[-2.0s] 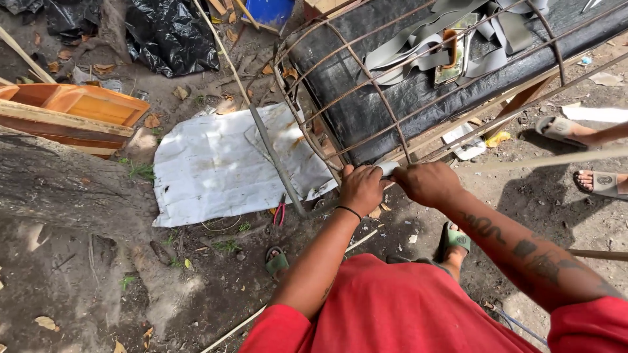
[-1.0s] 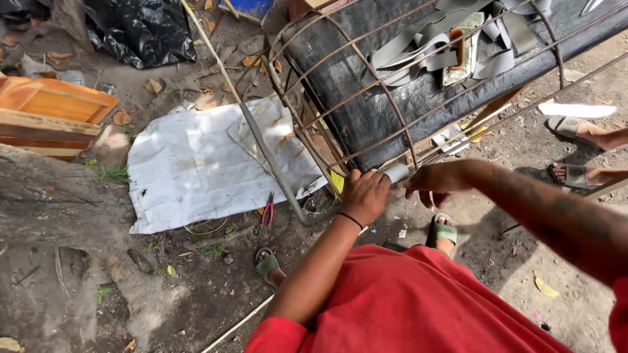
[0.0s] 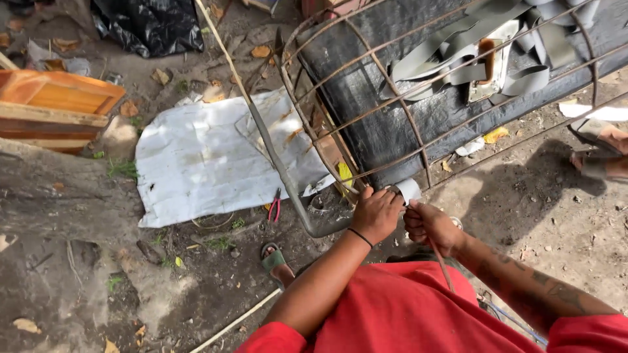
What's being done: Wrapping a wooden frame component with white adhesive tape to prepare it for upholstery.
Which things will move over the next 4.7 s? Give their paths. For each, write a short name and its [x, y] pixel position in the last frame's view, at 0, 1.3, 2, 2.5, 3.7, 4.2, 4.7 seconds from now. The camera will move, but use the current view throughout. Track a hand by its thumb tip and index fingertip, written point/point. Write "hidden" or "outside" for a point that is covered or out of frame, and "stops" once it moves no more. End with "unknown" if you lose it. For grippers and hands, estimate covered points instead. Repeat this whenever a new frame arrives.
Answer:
long thin wooden strip: [440, 260] [351, 267] [447, 344] [500, 302] [475, 307] [503, 180] [495, 154]
short grey-white tape strip: [408, 189] [395, 190] [395, 188] [396, 188] [395, 185] [395, 184] [392, 188]
left hand: [404, 209]/[399, 206] [383, 206]/[377, 204] [385, 206]/[377, 203] [382, 205]/[378, 204] [386, 209]/[377, 199] [394, 202]/[378, 200] [396, 204]/[381, 202]
right hand: [410, 205]/[421, 220] [395, 205]/[387, 219] [390, 219]/[395, 216] [379, 212]/[387, 216] [405, 219]/[429, 194] [412, 192]/[416, 181] [408, 182]/[415, 181]

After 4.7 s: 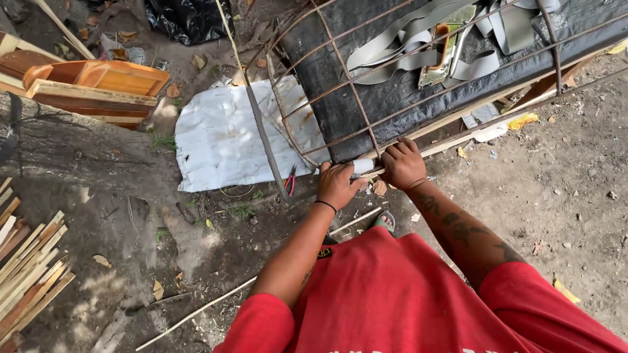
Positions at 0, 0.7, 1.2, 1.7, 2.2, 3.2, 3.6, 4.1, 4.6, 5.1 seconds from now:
long thin wooden strip: [461, 139] [463, 163] [471, 163] [470, 163] [473, 161] [472, 163] [470, 156] [473, 164] [470, 165] [466, 162]
short grey-white tape strip: [363, 166] [367, 170] [367, 186] [359, 176] [359, 159] [368, 183] [363, 157] [369, 174] [370, 185] [360, 168]
left hand: [365, 180]/[352, 178] [369, 180]/[358, 181] [362, 186]/[364, 172] [360, 181]/[356, 172] [359, 160]/[355, 181] [365, 182]/[360, 167] [364, 153]/[356, 175] [362, 183]/[366, 177] [364, 182]/[368, 167] [365, 156]/[354, 178]
right hand: [381, 162]/[386, 161] [370, 157]/[374, 161] [366, 190]/[368, 220] [370, 178]/[376, 189] [358, 174]/[360, 174] [374, 204]/[377, 217] [360, 162]/[362, 169] [380, 164]/[366, 189] [375, 195]/[377, 208] [361, 164]/[358, 160]

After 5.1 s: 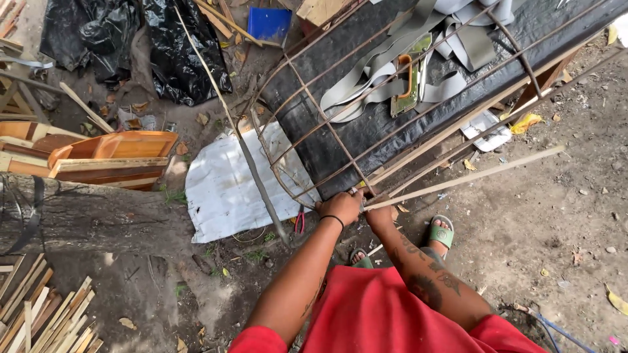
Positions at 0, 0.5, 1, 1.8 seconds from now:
long thin wooden strip: [464, 178] [460, 174] [453, 155] [452, 174]
left hand: [360, 187]/[354, 210] [353, 203]/[358, 193] [360, 208]/[354, 195] [368, 207]/[359, 199]
right hand: [360, 195]/[356, 191] [396, 198]/[398, 200] [398, 156]/[414, 164] [480, 38]/[485, 43]

